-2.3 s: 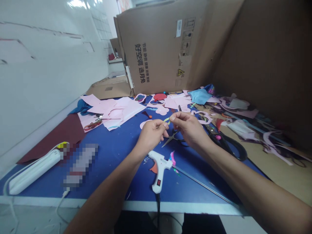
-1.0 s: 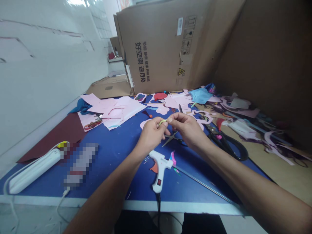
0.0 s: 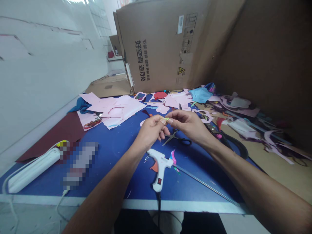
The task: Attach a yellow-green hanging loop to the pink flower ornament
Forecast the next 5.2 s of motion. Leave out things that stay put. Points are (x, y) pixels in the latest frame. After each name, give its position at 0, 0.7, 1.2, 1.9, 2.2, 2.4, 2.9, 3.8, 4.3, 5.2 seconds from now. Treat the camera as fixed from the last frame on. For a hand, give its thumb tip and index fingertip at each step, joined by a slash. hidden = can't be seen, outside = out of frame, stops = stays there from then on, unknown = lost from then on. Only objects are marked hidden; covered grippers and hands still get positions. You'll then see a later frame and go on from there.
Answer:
left hand: (165, 119)/(167, 125) (168, 120)/(169, 125) (167, 122)/(166, 125) (166, 122)/(169, 120) (166, 122)/(167, 120) (167, 122)/(167, 120) (164, 120)/(165, 118) (165, 120)/(165, 119) (169, 124)/(167, 119) (166, 123)/(170, 121)

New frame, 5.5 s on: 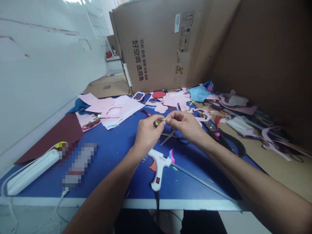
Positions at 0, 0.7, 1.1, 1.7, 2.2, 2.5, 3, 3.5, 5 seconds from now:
yellow-green ribbon loop: (159, 122) (160, 120) (164, 120) (164, 119) (162, 122) (164, 122) (163, 122) (162, 121) (141, 115)
left hand: (164, 122)/(167, 122) (165, 122)/(165, 125) (162, 118)/(163, 123) (164, 121)/(164, 123) (166, 123)/(165, 128) (165, 122)/(165, 128) (163, 122)/(164, 126) (161, 122)/(163, 125) (141, 116)/(142, 119)
right hand: (164, 120)/(168, 123) (165, 120)/(167, 123) (167, 118)/(169, 121) (166, 119)/(169, 122) (164, 121)/(167, 124) (165, 121)/(167, 125) (163, 122)/(165, 124) (165, 119)/(166, 120) (161, 143)/(161, 143)

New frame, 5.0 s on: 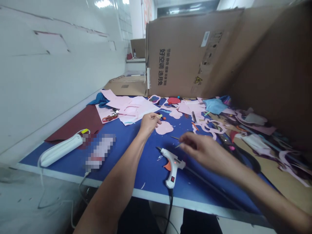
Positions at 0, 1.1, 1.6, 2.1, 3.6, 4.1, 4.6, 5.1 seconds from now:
yellow-green ribbon loop: (160, 116) (153, 114) (154, 115) (155, 114) (163, 116) stops
white hot glue gun: (174, 164) (184, 158) (190, 156) (182, 121) stops
left hand: (159, 117)/(160, 120) (154, 115)/(154, 117) (154, 116)/(155, 118) (155, 115)/(156, 117) (163, 115)/(164, 119) stops
right hand: (181, 144)/(179, 145) (183, 172)/(189, 171) (192, 159)/(186, 159) (175, 124)/(176, 133) (179, 124)/(177, 132) stops

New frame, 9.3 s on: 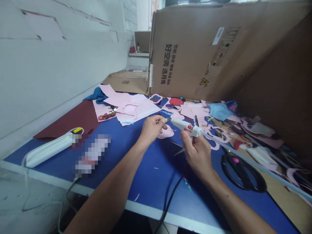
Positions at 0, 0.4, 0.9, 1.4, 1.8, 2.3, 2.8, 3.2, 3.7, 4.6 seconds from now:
white hot glue gun: (188, 128) (190, 128) (186, 129) (190, 128) (194, 134) (190, 166) (170, 163) stops
small black-handled scissors: (183, 148) (183, 148) (183, 148) (183, 148) (183, 148) (183, 148) (183, 148) (183, 148) (183, 148) (191, 146)
left hand: (166, 120)/(167, 125) (166, 120)/(167, 125) (165, 120)/(166, 125) (165, 120)/(166, 125) (160, 118)/(161, 122) (160, 118)/(161, 122) (160, 119)/(161, 122) (164, 119)/(163, 123) (168, 120)/(166, 124) (170, 120)/(166, 123)
right hand: (183, 132)/(182, 139) (184, 132)/(182, 139) (182, 132)/(181, 141) (185, 131)/(182, 138) (192, 129)/(185, 138) (187, 168)/(180, 167) (174, 178)/(173, 176) (185, 185)/(179, 178) (191, 144)/(184, 142) (192, 146)/(192, 146)

